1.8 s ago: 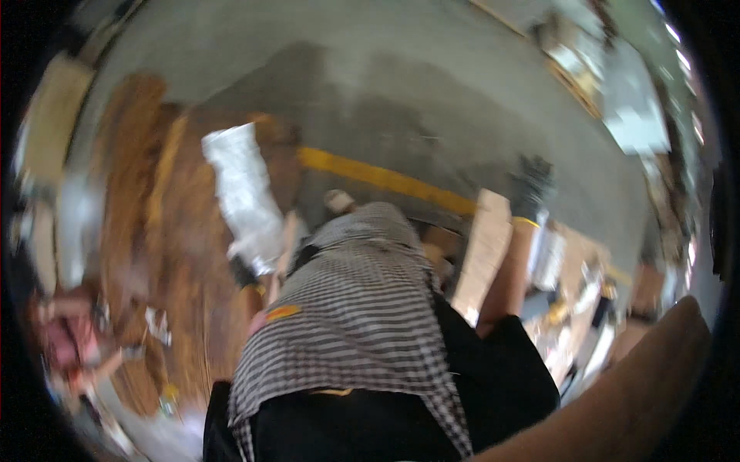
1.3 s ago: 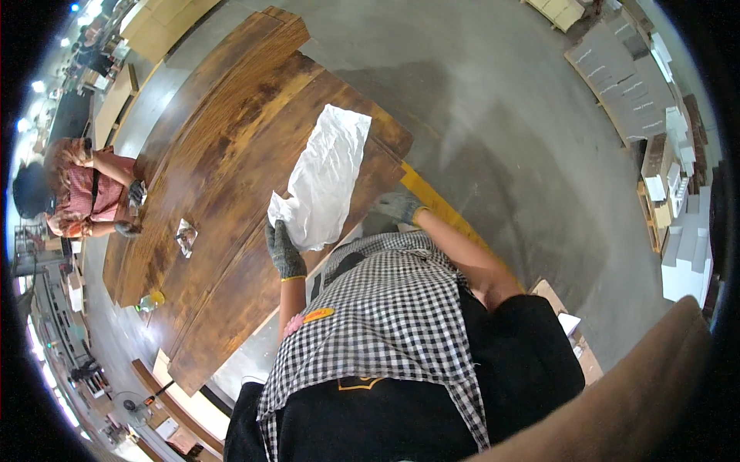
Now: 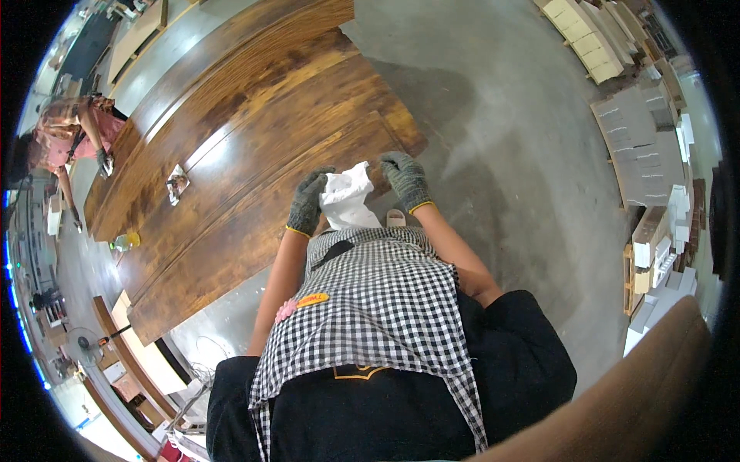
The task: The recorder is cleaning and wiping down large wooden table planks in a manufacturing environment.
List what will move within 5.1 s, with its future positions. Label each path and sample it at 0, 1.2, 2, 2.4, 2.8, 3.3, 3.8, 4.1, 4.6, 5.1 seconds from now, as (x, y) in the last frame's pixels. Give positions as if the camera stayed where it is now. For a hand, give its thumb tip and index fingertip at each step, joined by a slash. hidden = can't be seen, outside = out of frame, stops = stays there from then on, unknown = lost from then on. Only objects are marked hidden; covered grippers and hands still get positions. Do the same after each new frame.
white wiping cloth: (347, 199) (301, 184) (293, 187) (318, 186) (329, 179) (373, 245) (357, 241) (332, 217) (423, 168) (274, 223)
left hand: (325, 179)/(333, 171) (285, 202)/(284, 196) (280, 197)/(282, 192) (302, 194)/(304, 189) (306, 191)/(309, 186) (354, 249)/(357, 244) (300, 276)/(285, 259) (284, 264)/(262, 246) (319, 257)/(279, 240) (283, 270)/(257, 260)
right hand: (384, 165)/(382, 161) (440, 140)/(436, 142) (522, 273)/(537, 263) (497, 331)/(514, 329) (514, 339)/(528, 340) (406, 229)/(399, 215) (346, 239)/(334, 235) (317, 251)/(306, 239) (427, 153)/(429, 151) (277, 233)/(265, 219)

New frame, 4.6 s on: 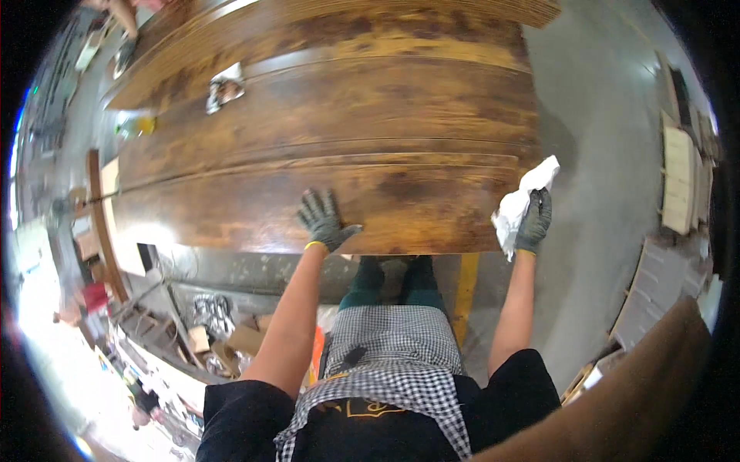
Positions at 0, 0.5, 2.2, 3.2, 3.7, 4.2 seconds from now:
white wiping cloth: (520, 203) (350, 168) (163, 184) (149, 203) (181, 203) (201, 202)
left hand: (372, 228)/(337, 188) (325, 221)/(302, 197) (152, 226)/(152, 239) (154, 225)/(159, 233) (155, 227)/(160, 228) (160, 229)/(153, 226)
right hand: (534, 194)/(533, 191) (342, 181)/(336, 159) (163, 196)/(157, 184) (144, 208)/(141, 198) (179, 219)/(179, 206) (193, 205)/(197, 195)

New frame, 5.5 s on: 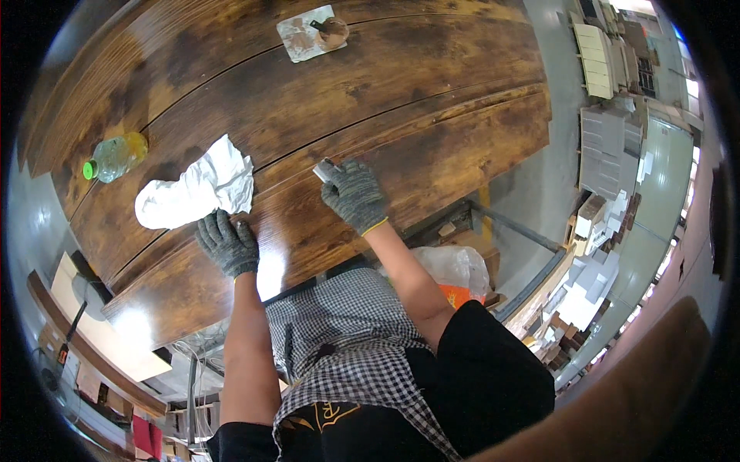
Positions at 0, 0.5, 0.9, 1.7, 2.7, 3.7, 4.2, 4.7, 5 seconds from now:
small gray sanding block: (324, 171) (364, 153) (469, 110) (367, 239) (497, 173) (536, 143) (539, 130) (532, 89) (477, 106)
left hand: (239, 222)/(220, 212) (235, 224)/(215, 214) (235, 222)/(215, 213) (231, 212)/(211, 201) (440, 165)/(447, 146) (454, 137)/(455, 114) (446, 145)/(445, 122) (453, 145)/(452, 123) (453, 144)/(453, 121)
right hand: (334, 181)/(342, 164) (375, 164)/(380, 146) (464, 116)/(472, 110) (362, 252)/(368, 236) (498, 176)/(497, 173) (531, 145)/(536, 144) (534, 131)/(539, 132) (529, 92)/(532, 88) (476, 114)/(479, 103)

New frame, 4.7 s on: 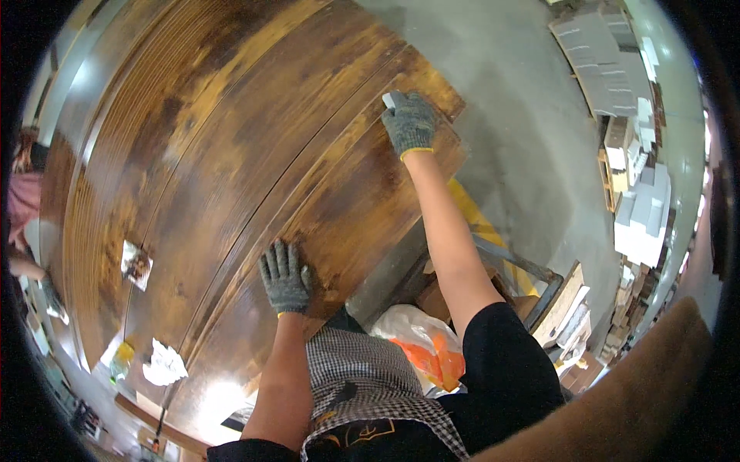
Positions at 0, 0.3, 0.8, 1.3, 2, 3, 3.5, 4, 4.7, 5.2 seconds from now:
small gray sanding block: (390, 100) (289, 222) (243, 281) (213, 331) (180, 394) (172, 423) (210, 446) (215, 431) (233, 405) (220, 417)
left hand: (303, 267)/(289, 244) (304, 265)/(287, 243) (224, 361)/(203, 365) (218, 365)/(201, 371) (229, 373)/(216, 367) (197, 409)/(191, 408) (195, 412)/(190, 408) (266, 428)/(260, 428) (192, 399)/(180, 397) (206, 395)/(186, 391)
right hand: (388, 109)/(394, 96) (299, 225)/(298, 208) (252, 281)/(252, 269) (224, 325)/(218, 311) (188, 386)/(179, 383) (175, 419)/(171, 416) (208, 440)/(208, 439) (214, 422)/(217, 422) (246, 400)/(240, 397) (233, 413)/(222, 410)

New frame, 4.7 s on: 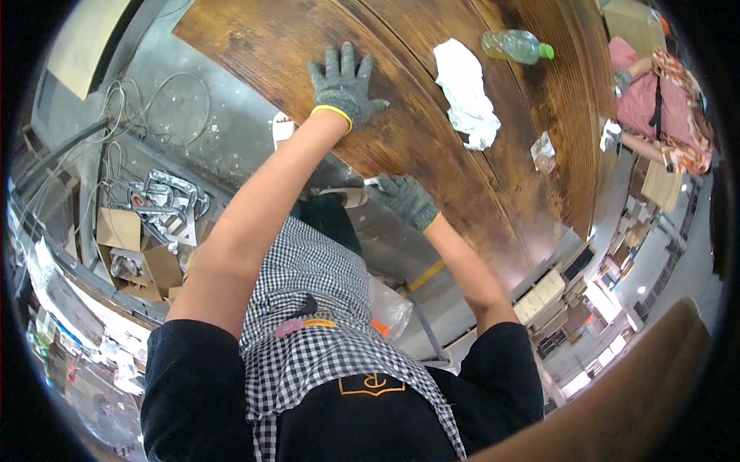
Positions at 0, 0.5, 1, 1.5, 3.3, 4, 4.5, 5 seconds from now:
white wiping cloth: (466, 94) (466, 94) (466, 94) (466, 94) (466, 94) (461, 91) (445, 194) (481, 272)
small gray sanding block: (372, 182) (313, 134) (410, 221) hidden (500, 272) (541, 159) stops
left hand: (381, 97)/(368, 53) (369, 118)/(354, 58) (371, 122)/(348, 57) (373, 132)/(355, 67) (455, 157)/(465, 132) (449, 164)/(460, 140) (451, 154)/(459, 128) (451, 145)/(461, 119)
right hand: (381, 203)/(372, 187) (311, 156)/(311, 131) (395, 220)/(413, 218) (280, 147)/(285, 123) (492, 269)/(495, 271) (498, 118)/(509, 112) (455, 195)/(459, 200) (475, 265)/(481, 272)

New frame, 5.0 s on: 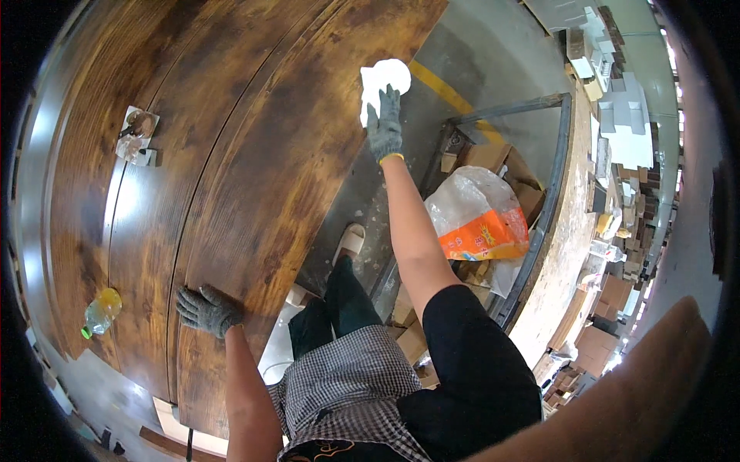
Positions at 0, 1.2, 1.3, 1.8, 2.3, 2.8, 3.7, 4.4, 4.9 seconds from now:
white wiping cloth: (384, 88) (379, 82) (380, 95) (418, 42) (485, 5) outside outside (220, 220) (223, 163)
left hand: (203, 284)/(180, 287) (202, 280)/(176, 287) (233, 216)/(200, 212) (343, 85)/(325, 65) (346, 84)/(326, 64) (346, 86)/(328, 66) (361, 74)/(340, 55) (243, 301)/(225, 319) (231, 323)/(219, 341)
right hand: (367, 115)/(379, 95) (370, 95)/(381, 92) (361, 113)/(373, 103) (403, 56)/(421, 39) (447, 4)/(450, 10) outside outside (245, 227)/(219, 212) (245, 166)/(229, 140)

